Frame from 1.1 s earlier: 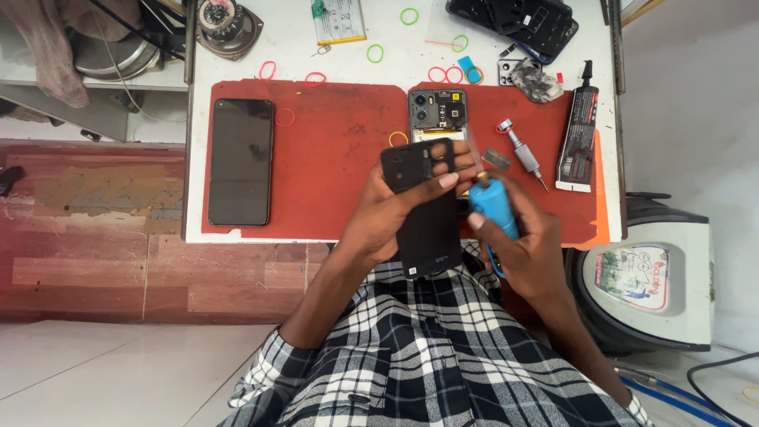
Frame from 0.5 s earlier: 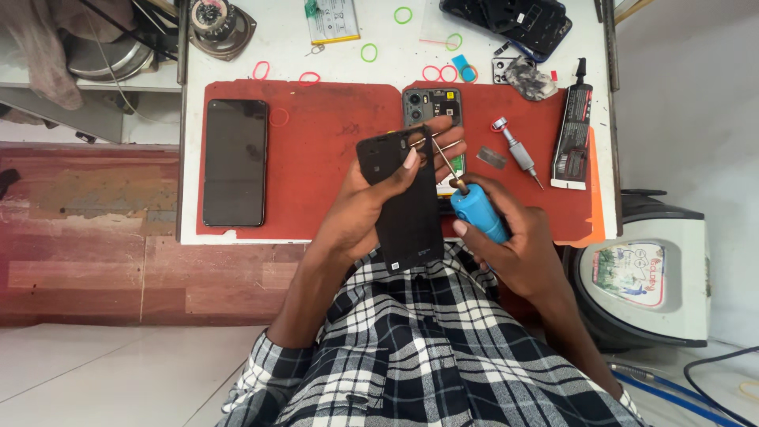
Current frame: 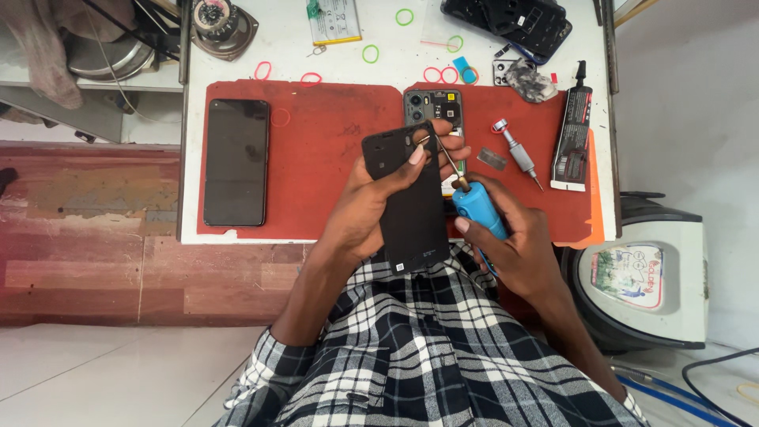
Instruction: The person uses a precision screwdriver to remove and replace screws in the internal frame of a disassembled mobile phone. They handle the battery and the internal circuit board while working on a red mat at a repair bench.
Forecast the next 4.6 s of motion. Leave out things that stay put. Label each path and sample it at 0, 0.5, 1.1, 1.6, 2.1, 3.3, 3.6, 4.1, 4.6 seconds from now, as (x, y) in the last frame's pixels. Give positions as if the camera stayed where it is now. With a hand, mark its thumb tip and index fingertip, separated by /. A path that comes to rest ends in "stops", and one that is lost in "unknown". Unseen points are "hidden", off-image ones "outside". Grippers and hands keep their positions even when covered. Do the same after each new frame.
black phone back cover: (407, 199) (400, 197) (395, 199) (397, 196) (399, 198) (473, 204) (350, 215) (301, 92) (326, 94)
blue electric rotary tool with metal rod: (479, 215) (480, 216) (478, 216) (479, 216) (478, 215) (535, 172) (459, 211) (424, 274) (417, 280)
left hand: (419, 151)/(442, 128) (413, 149)/(436, 124) (411, 153)/(432, 130) (411, 151)/(432, 129) (413, 150)/(435, 128) (413, 201)/(411, 116) (420, 183)/(420, 120) (314, 97)/(380, 112) (335, 97)/(373, 135)
right hand: (459, 222)/(462, 183) (459, 227)/(459, 187) (458, 226)/(458, 188) (458, 226)/(459, 184) (456, 224)/(460, 181) (512, 151)/(519, 126) (445, 189)/(457, 159) (407, 275)/(392, 232) (399, 286)/(382, 250)

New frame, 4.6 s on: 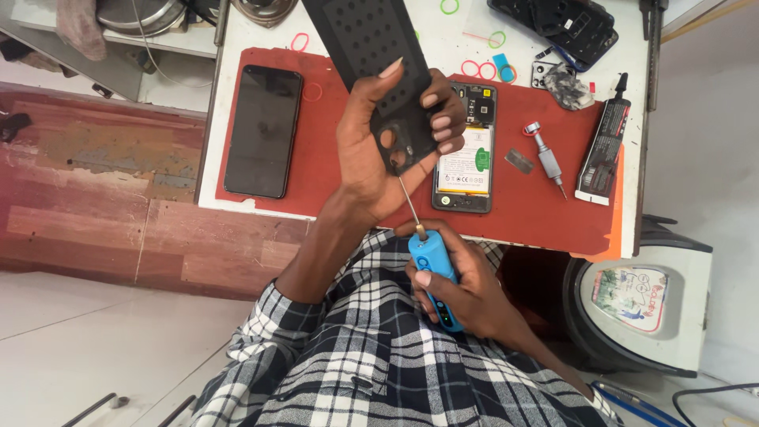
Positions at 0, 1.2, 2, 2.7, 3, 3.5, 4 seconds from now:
black phone back cover: (375, 62) (356, 63) (353, 63) (382, 112) (371, 126) (360, 138) (257, 94)
blue electric rotary tool with metal rod: (434, 269) (436, 274) (438, 277) (465, 251) (461, 253) (466, 253) (472, 263)
left hand: (385, 66)/(416, 112) (386, 87)/(410, 106) (380, 89)/(408, 105) (459, 148)/(477, 134) (457, 154)/(473, 171) (449, 155)/(457, 150) (394, 103)/(407, 100)
right hand: (415, 273)/(400, 234) (417, 275)/(405, 247) (419, 280)/(406, 250) (457, 253)/(443, 202) (450, 256)/(442, 204) (448, 255)/(443, 204) (452, 263)/(444, 221)

